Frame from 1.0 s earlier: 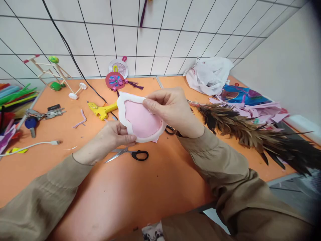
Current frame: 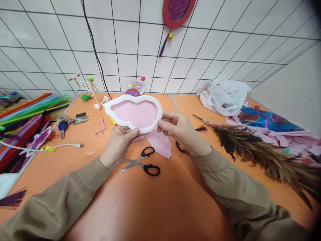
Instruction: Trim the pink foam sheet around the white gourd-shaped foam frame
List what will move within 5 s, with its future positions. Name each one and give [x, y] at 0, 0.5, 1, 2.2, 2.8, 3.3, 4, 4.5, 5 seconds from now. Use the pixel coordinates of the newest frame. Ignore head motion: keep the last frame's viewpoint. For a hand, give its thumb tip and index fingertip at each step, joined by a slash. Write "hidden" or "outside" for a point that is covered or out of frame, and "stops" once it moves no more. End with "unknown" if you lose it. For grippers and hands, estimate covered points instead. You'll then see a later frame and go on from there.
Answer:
white gourd-shaped foam frame with pink backing: [134, 113] [138, 113] [139, 113] [133, 117] [130, 116] [120, 123] [131, 140] [139, 144] [141, 142]
black-handled scissors: [140, 163] [140, 163] [140, 163] [140, 163] [140, 163] [150, 168] [175, 173] [184, 175] [178, 169]
left hand: [145, 128]/[144, 128] [141, 123]/[143, 126] [138, 119]/[142, 125] [143, 129]/[142, 132] [145, 131]/[140, 136] [136, 137]/[132, 138] [143, 155]/[138, 157] [147, 159]/[143, 162] [147, 156]/[143, 161]
right hand: [155, 122]/[154, 124] [154, 120]/[161, 128] [155, 120]/[162, 128] [153, 122]/[156, 127] [151, 166]/[144, 161] [158, 169]/[154, 164] [186, 170]/[181, 164] [192, 172]/[186, 166] [189, 167]/[188, 164]

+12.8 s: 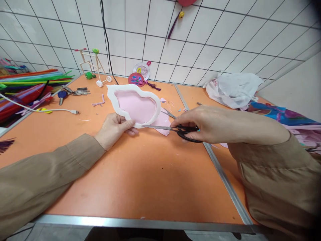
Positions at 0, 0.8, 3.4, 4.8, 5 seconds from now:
black-handled scissors: [172, 129] [169, 126] [166, 126] hidden [164, 126]
right hand: [185, 133]/[178, 136] [182, 131]/[180, 134] [178, 131]/[169, 133] unknown

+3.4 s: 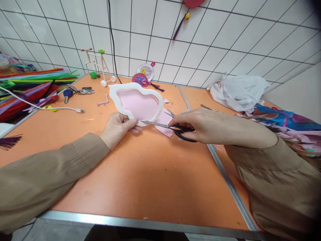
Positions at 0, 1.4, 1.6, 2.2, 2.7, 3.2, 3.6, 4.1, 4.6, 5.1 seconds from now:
white gourd-shaped foam frame with pink backing: [137, 104] [135, 104] [135, 103] [135, 103] [135, 103] [135, 102] [135, 102] [134, 102] [130, 100] [127, 98]
black-handled scissors: [170, 127] hidden [168, 127] [170, 127] [167, 127] [166, 127] [166, 126] [166, 127] [165, 133] [155, 145]
left hand: [146, 120]/[141, 122] [144, 119]/[140, 122] [145, 119]/[140, 121] [144, 118]/[140, 120] [144, 119]/[139, 121] [144, 117]/[140, 120] [144, 117]/[140, 119] [144, 117]/[140, 120] [141, 113]/[136, 119] [140, 113]/[134, 119]

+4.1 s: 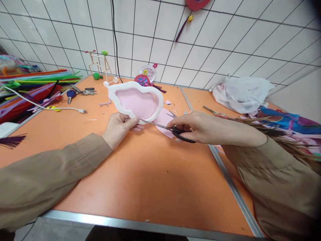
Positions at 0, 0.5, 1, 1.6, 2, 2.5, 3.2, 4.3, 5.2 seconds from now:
white gourd-shaped foam frame with pink backing: [136, 103] [132, 101] [130, 99] [134, 101] [135, 102] [133, 99] [161, 71] [173, 90] [175, 91]
black-handled scissors: [169, 128] [167, 134] [157, 146] [154, 147] [152, 147] stops
left hand: [147, 118]/[143, 121] [143, 114]/[139, 120] [142, 114]/[137, 120] [143, 114]/[139, 121] [143, 113]/[138, 122] [141, 109]/[139, 119] [164, 93]/[157, 105] [180, 98]/[172, 115] [171, 92]/[167, 98]
right hand: [179, 134]/[173, 137] [178, 139]/[172, 137] [170, 151]/[168, 152] [166, 154]/[162, 152] [163, 154]/[160, 153] [164, 155]/[155, 151] [203, 50]/[184, 44] [177, 72]/[177, 82] [177, 76]/[179, 84]

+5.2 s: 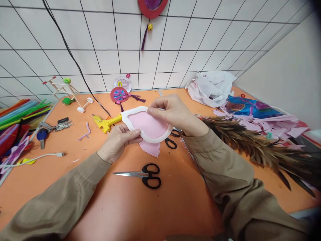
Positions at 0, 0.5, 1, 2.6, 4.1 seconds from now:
white gourd-shaped foam frame with pink backing: [148, 125] [150, 125] [149, 126] [119, 103] [117, 100]
black-handled scissors: [141, 174] [141, 174] [141, 174] hidden [159, 131]
left hand: [144, 130]/[143, 130] [147, 139]/[148, 133] [149, 137]/[149, 137] [125, 115]/[126, 116] [121, 113]/[121, 113]

